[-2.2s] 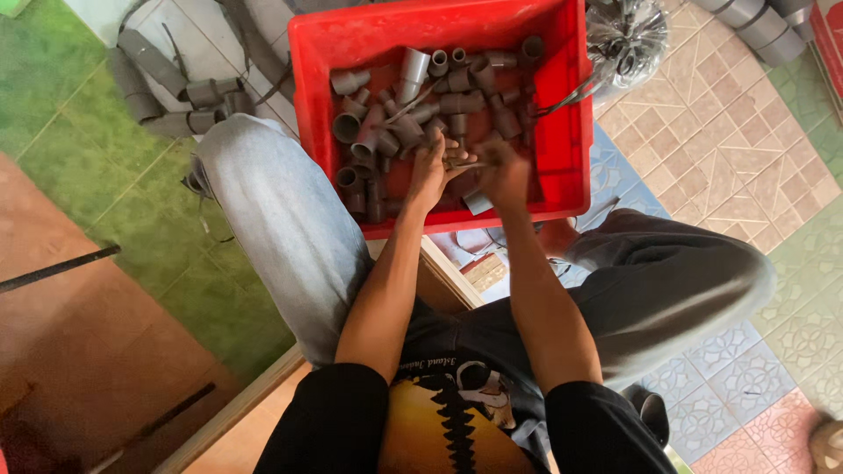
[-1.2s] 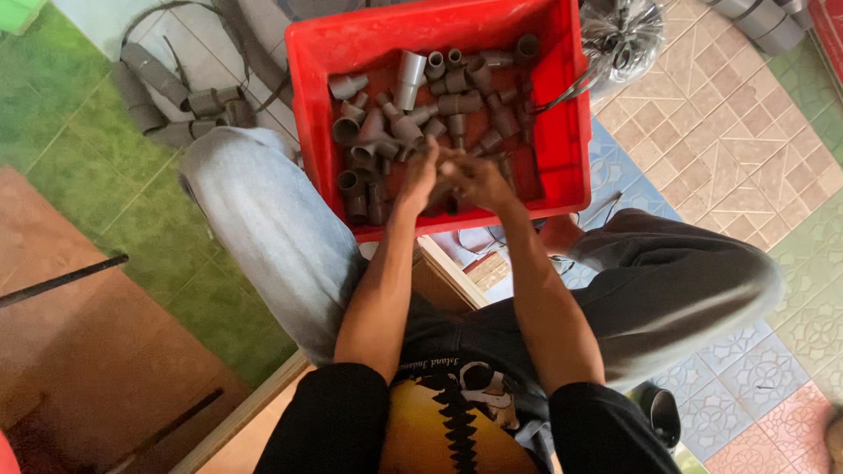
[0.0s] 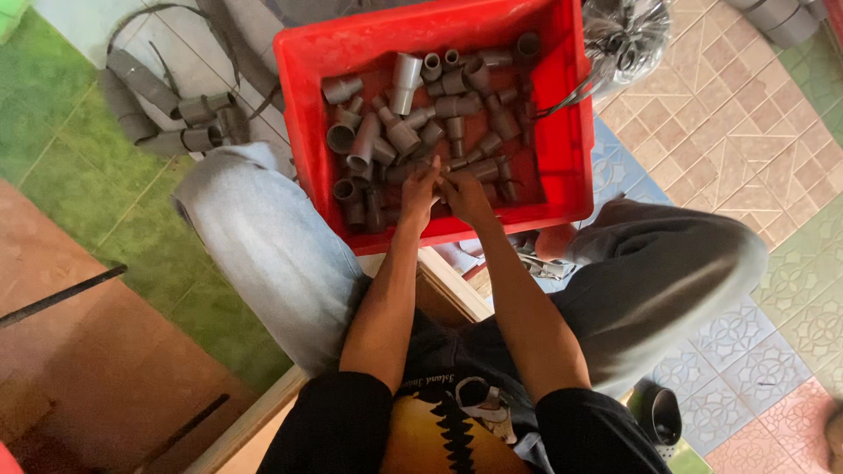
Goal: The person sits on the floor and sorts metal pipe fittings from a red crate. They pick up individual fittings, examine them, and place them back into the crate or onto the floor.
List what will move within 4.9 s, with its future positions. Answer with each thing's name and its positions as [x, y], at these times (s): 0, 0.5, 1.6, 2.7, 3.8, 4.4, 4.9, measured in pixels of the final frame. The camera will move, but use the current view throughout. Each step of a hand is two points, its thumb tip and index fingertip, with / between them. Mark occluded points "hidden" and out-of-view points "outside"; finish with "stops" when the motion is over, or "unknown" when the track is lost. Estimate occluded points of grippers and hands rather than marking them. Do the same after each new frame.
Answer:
grey plastic string: [440, 182] [430, 171] [425, 64] [466, 164] [415, 189] [415, 190] [428, 195]
grey PVC elbow fitting: [406, 83] [406, 83] [405, 64] [445, 156] [368, 162] [373, 162] [379, 168]
left hand: [446, 147]/[448, 168] [418, 135]/[434, 146] [405, 50]/[390, 55] [447, 129]/[439, 158] [388, 159]/[364, 178] [391, 153]/[366, 171] [394, 153]/[389, 163]
right hand: [429, 175]/[433, 197] [418, 178]/[416, 174] [405, 76]/[404, 78] [468, 146]/[450, 143] [425, 208]/[423, 205] [423, 211]/[420, 199] [425, 207]/[427, 195]

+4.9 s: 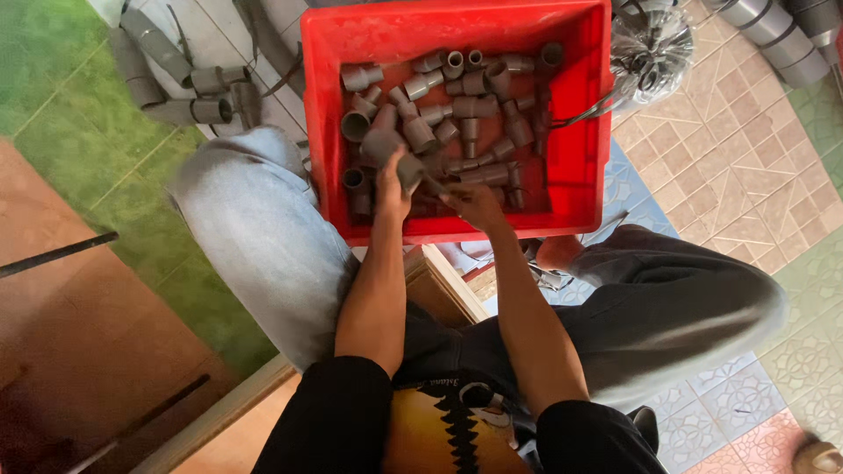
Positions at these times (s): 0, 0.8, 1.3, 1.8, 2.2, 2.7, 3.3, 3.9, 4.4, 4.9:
grey plastic string: [436, 187] [448, 197] [423, 154] [388, 120] [368, 88] [401, 136] [400, 122] [412, 175] [408, 185] [400, 195]
grey PVC elbow fitting: [390, 155] [437, 176] [438, 178] [437, 172] [444, 170] [441, 171] [446, 175] [465, 198] [496, 174] [481, 157]
left hand: [408, 141]/[400, 152] [467, 179]/[451, 167] [422, 138]/[434, 139] [421, 132]/[429, 135] [399, 107]/[395, 107] [377, 100]/[395, 108] [417, 130]/[426, 148] [408, 148]/[412, 157] [360, 158]/[376, 160] [340, 158]/[362, 162]
right hand: [433, 198]/[435, 187] [426, 208]/[449, 167] [424, 210]/[450, 177] [421, 205]/[448, 178] [431, 203]/[457, 181] [426, 204]/[450, 180] [435, 203]/[459, 183] [409, 184]/[410, 169] [428, 198]/[441, 184] [419, 210]/[422, 210]

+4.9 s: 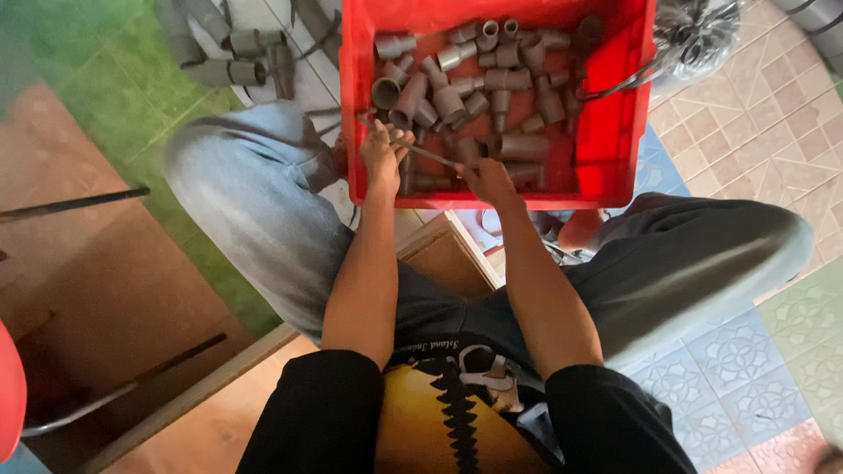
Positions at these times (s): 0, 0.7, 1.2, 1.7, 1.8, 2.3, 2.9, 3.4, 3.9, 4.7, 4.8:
grey plastic string: [431, 155] [429, 175] [437, 127] [458, 125] [471, 126] [469, 99] [462, 104] [475, 116] [462, 145] [443, 162] [443, 163]
grey PVC elbow fitting: [408, 100] [408, 100] [408, 100] [408, 100] [408, 100] [408, 100] [420, 108] [430, 116] [441, 121] [426, 133] [425, 133]
left hand: [376, 110]/[396, 118] [435, 137]/[429, 149] [379, 111]/[388, 115] [432, 106]/[440, 108] [463, 103]/[468, 100] [410, 139]/[392, 112] [432, 110]/[420, 133] [446, 139]/[434, 153] [474, 144]/[456, 151] [453, 137]/[423, 148] [450, 138]/[420, 147]
right hand: [449, 172]/[451, 175] [423, 193]/[429, 178] [425, 127]/[425, 150] [450, 107]/[463, 100] [471, 99]/[475, 99] [455, 93]/[429, 111] [447, 96]/[428, 108] [459, 118]/[454, 125] [443, 151]/[448, 118] [431, 166]/[436, 154] [429, 165]/[436, 160]

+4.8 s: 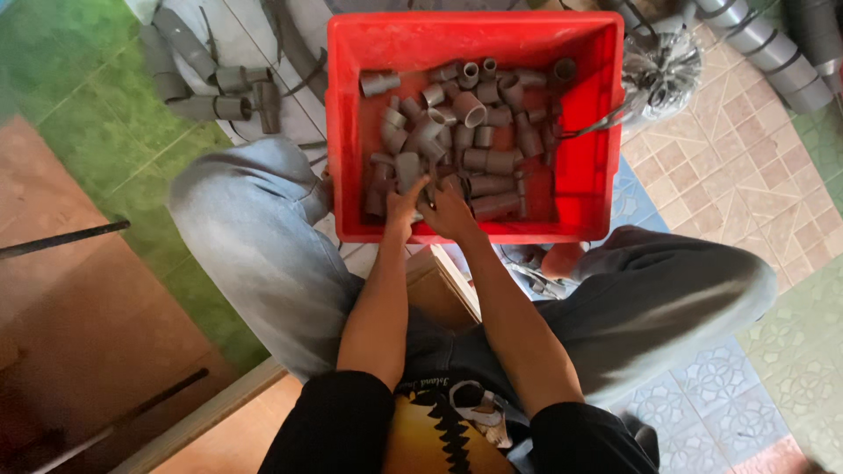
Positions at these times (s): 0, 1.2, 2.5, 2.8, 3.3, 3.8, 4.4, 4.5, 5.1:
grey plastic string: [428, 200] [421, 201] [411, 156] [404, 155] [393, 142] [381, 143] [443, 186] [438, 184] [464, 195]
grey PVC elbow fitting: [410, 174] [366, 164] [435, 192] [453, 185] [461, 188] [446, 190] [450, 192] [458, 186] [460, 195]
left hand: [434, 178]/[405, 184] [385, 154]/[375, 181] [409, 141]/[429, 150] [379, 121]/[395, 128] [342, 103]/[364, 119] [407, 144]/[431, 154] [441, 154]/[461, 177] [432, 152]/[453, 173] [412, 156]/[435, 169]
right hand: [414, 203]/[420, 197] [441, 227]/[438, 217] [422, 225]/[440, 191] [440, 221]/[465, 190] [448, 214]/[465, 188] [437, 222]/[461, 192] [433, 211]/[442, 184] [440, 203]/[444, 194] [502, 169]/[495, 163]

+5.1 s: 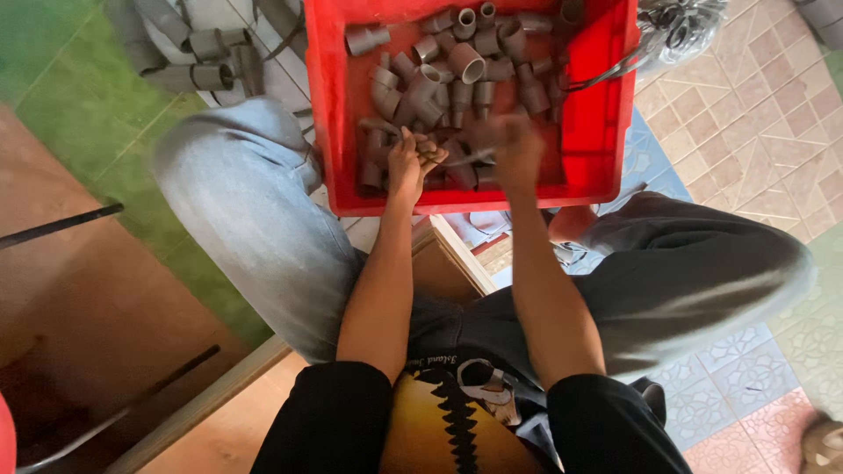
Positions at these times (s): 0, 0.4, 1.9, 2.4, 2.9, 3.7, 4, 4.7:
grey plastic string: [464, 159] [457, 174] [476, 123] [522, 52] [445, 26] [517, 61] [480, 94] [428, 100]
left hand: [405, 119]/[431, 132] [428, 129]/[446, 144] [424, 86]/[437, 104] [454, 57]/[459, 67] [429, 33]/[425, 49] [454, 102]/[453, 116] [455, 119]/[454, 128] [397, 96]/[384, 117]
right hand: [504, 128]/[496, 121] [460, 184]/[466, 193] [463, 99]/[461, 126] [492, 58]/[489, 63] [427, 29]/[424, 15] [497, 70]/[497, 102] [473, 111]/[474, 91] [417, 78]/[405, 98]

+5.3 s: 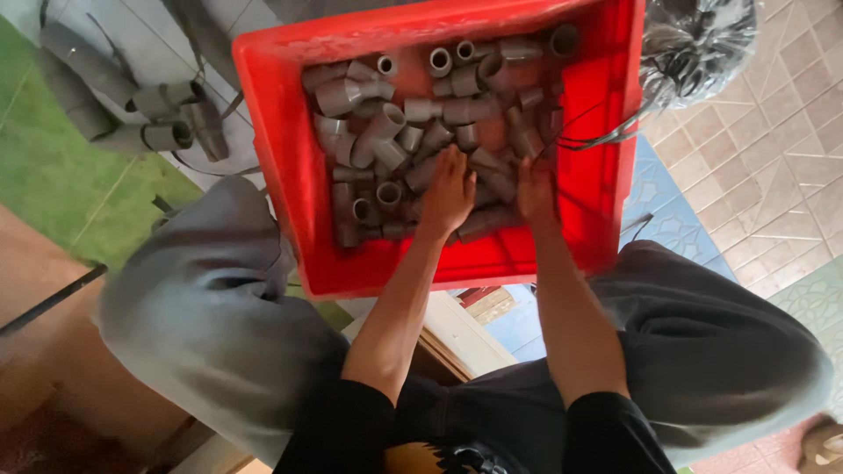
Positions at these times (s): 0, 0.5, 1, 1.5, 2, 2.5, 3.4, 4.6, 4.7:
grey plastic string: [537, 155] [541, 179] [467, 153] [486, 166] [410, 126] [369, 148] [390, 139] [298, 135] [336, 122]
grey PVC elbow fitting: hidden hidden hidden hidden hidden [443, 222] [431, 185] [378, 226] [383, 228]
left hand: [480, 168]/[467, 143] [491, 207]/[481, 176] [471, 213]/[458, 179] [424, 198]/[423, 192] [417, 177]/[431, 179] [405, 184]/[426, 187] [399, 187]/[413, 200] [319, 159]/[349, 160] [356, 160]/[384, 168]
right hand: [520, 147]/[514, 172] [527, 172]/[529, 184] [465, 157]/[460, 143] [449, 174]/[400, 212] [444, 196]/[435, 173] [473, 185]/[466, 181] [493, 175]/[498, 173] [519, 139]/[510, 152] [495, 147]/[491, 160]

